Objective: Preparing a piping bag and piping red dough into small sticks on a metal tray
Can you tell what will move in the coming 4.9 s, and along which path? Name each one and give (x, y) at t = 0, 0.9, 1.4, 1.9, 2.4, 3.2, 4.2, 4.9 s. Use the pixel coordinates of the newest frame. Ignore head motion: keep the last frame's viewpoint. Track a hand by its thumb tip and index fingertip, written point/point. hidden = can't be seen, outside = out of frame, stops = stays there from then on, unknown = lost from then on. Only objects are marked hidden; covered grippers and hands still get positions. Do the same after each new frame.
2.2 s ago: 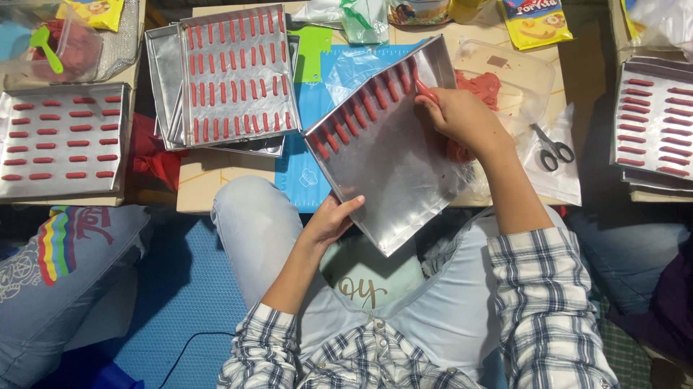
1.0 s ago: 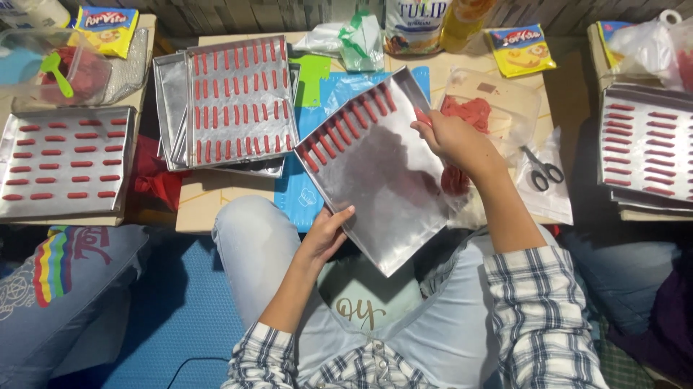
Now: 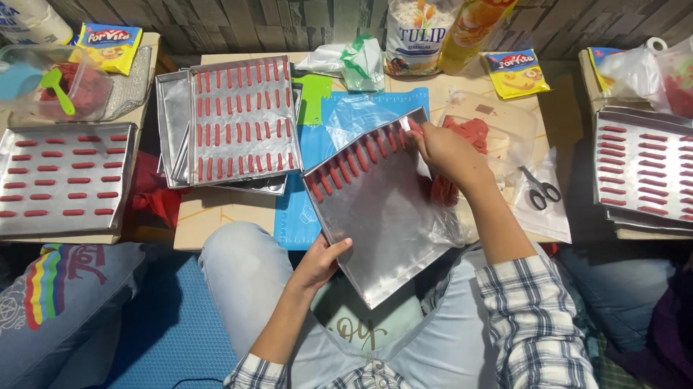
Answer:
metal tray with one row of dough sticks: (381, 205) (379, 206) (379, 205) (376, 204) (374, 202) (369, 197) (365, 197) (273, 166)
clear piping bag with red dough: (442, 180) (429, 180) (432, 179) (431, 179) (429, 179) (425, 181) (429, 189) (456, 196)
left hand: (347, 243)/(345, 221) (348, 246)/(346, 224) (349, 247)/(345, 223) (347, 245)/(343, 222) (345, 243)/(341, 221) (340, 241)/(337, 220) (336, 236)/(333, 215) (241, 221)/(241, 206)
right hand: (412, 133)/(427, 142) (404, 133)/(419, 139) (404, 134)/(419, 140) (404, 133)/(418, 141) (404, 135)/(417, 143) (401, 137)/(413, 146) (401, 145)/(412, 154) (421, 151)/(427, 156)

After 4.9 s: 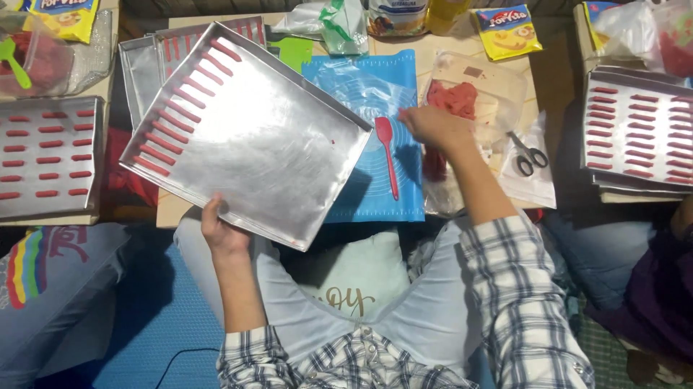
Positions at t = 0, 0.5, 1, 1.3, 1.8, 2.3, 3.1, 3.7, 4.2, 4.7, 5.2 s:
metal tray with one row of dough sticks: (249, 138) (251, 146) (263, 148) (267, 143) (344, 165) (343, 176) (329, 163) (330, 165) (328, 165) (325, 166) (322, 165)
clear piping bag with red dough: (435, 162) (418, 151) (408, 132) stops
red spatula: (388, 153) (388, 153) (381, 159) (415, 116) (377, 162) (387, 148) (386, 138) (385, 139) (388, 144) (393, 134) (394, 137)
left hand: (219, 198)/(219, 183) (208, 204)/(209, 192) (197, 187)/(205, 174) (197, 168)/(206, 153) (278, 168)/(284, 156) (271, 184)/(279, 170) (259, 179)/(264, 160) (260, 182)/(266, 162) (257, 182)/(264, 163) (254, 181)/(260, 162) (253, 180)/(258, 161)
right hand: (404, 116)/(412, 121) (391, 122)/(394, 104) (377, 164)/(378, 135) (420, 130)/(427, 127) (397, 166)/(393, 155) (410, 155)/(413, 150) (409, 151)/(404, 140) (408, 152)/(403, 142) (410, 155)/(404, 144) (413, 149)/(409, 137) (413, 149)/(409, 137)

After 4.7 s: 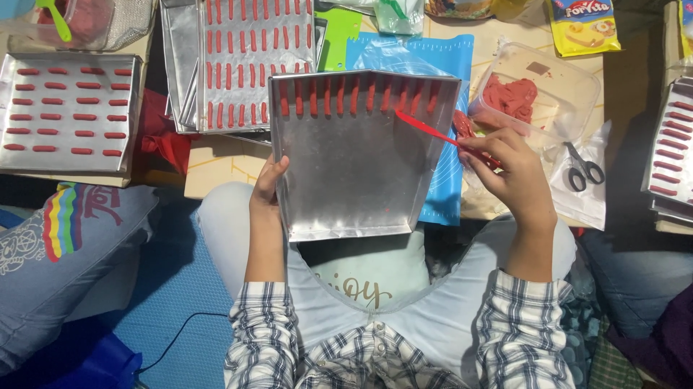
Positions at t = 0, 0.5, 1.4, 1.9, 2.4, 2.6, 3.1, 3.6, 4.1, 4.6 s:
metal tray with one row of dough sticks: (358, 155) (355, 153) (351, 152) (353, 153) (352, 154) (350, 152) (349, 152) (341, 140) (310, 105) (346, 116)
red spatula: (444, 137) (444, 140) (450, 143) (456, 146) (458, 144) (465, 135) (465, 135) (507, 110) (416, 149) (423, 176)
left hand: (284, 161)/(292, 141) (283, 160)/(291, 140) (280, 160)/(286, 141) (281, 165)/(289, 141) (281, 166)/(286, 140) (277, 163)/(284, 141) (278, 165)/(285, 140) (262, 151)/(268, 140) (233, 138)/(253, 123) (300, 124)/(287, 128)
right hand: (461, 155)/(459, 142) (461, 155)/(459, 142) (471, 160)/(470, 145) (477, 165)/(477, 147) (479, 163)/(480, 145) (487, 158)/(485, 141) (485, 158)/(485, 141) (511, 142)/(516, 122) (426, 166)/(423, 156) (456, 156)/(481, 133)

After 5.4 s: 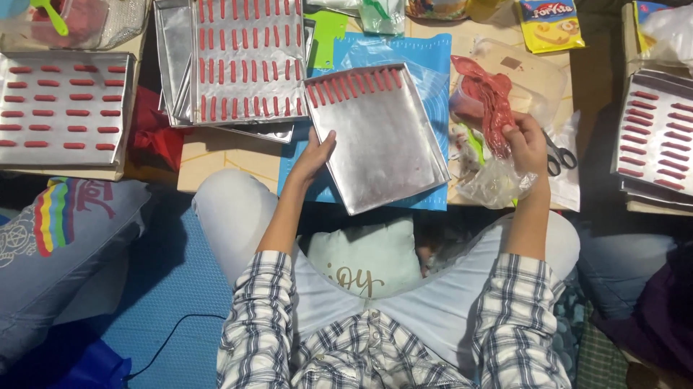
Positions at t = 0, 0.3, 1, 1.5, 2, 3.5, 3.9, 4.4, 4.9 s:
metal tray with one row of dough sticks: (376, 136) (387, 131) (383, 131) (381, 125) (357, 129) (337, 133) stops
clear piping bag with red dough: (494, 119) (488, 113) (376, 147) (360, 165) (362, 159) (344, 158) (342, 151) (346, 150) (341, 159)
red spatula: (390, 147) (390, 147) (390, 147) (390, 147) (390, 147) (390, 147) (390, 147) (376, 140) (414, 158)
left hand: (337, 128)/(318, 121) (344, 116)/(330, 105) (394, 195)/(396, 155) (347, 143)/(349, 144) (351, 137)/(360, 129) (350, 142)/(361, 131) (350, 133)/(360, 123) (347, 127)/(357, 119) (348, 125)/(359, 115)
right hand: (506, 126)/(504, 113) (494, 124)/(492, 110) (382, 138)/(377, 131) (443, 145)/(438, 140) (413, 149)/(416, 128) (401, 127)/(403, 106) (394, 126)/(399, 107) (396, 142)/(402, 114) (423, 160)/(430, 143)

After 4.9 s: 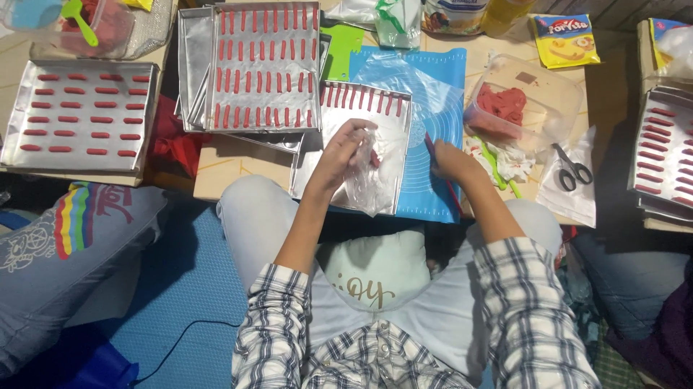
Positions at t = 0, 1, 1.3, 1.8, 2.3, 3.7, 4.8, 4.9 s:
clear piping bag with red dough: (366, 169) (366, 186) (379, 190) (392, 197) (439, 177) (376, 176) stops
red spatula: (442, 169) (426, 197) (425, 196) (424, 195) (467, 172) (409, 188) hidden hidden
left hand: (363, 135)/(373, 125) (386, 156)/(401, 155) (427, 198)/(437, 199) (440, 217)/(452, 231) (405, 197)/(410, 227) (383, 228)/(373, 176) (395, 197)/(394, 197) (395, 198)/(396, 197)
right hand: (432, 170)/(438, 153) (435, 197)/(437, 197) (429, 198)/(436, 192) (430, 196)/(427, 186) (463, 174)/(464, 173) (413, 190)/(422, 199) (420, 194)/(432, 192) (422, 198)/(430, 195)

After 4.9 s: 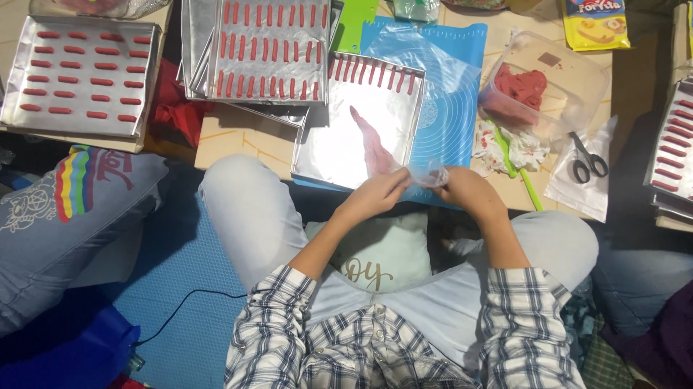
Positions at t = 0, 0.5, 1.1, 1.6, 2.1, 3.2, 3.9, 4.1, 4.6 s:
clear piping bag with red dough: (383, 160) (389, 159) (382, 145) (378, 160) (381, 164) (389, 119) (381, 194) (372, 179) (345, 139)
red spatula: hidden hidden (410, 155) (417, 167) (420, 161) (428, 120) (416, 122) (425, 123) (409, 160)
left hand: (404, 185)/(406, 184) (409, 187)/(413, 186) (401, 185)/(406, 190) (408, 181)/(410, 169) (417, 143)/(425, 139) (385, 101)/(391, 93) (393, 176)/(392, 138) (376, 146)/(384, 145) (358, 85)/(364, 82)
right hand: (432, 186)/(441, 184) (429, 178)/(430, 168) (441, 165)/(444, 164) (437, 172)/(442, 174) (437, 166)/(442, 168) (426, 129)/(420, 123) (407, 152)/(405, 148) (413, 153)/(412, 144) (426, 164)/(416, 162)

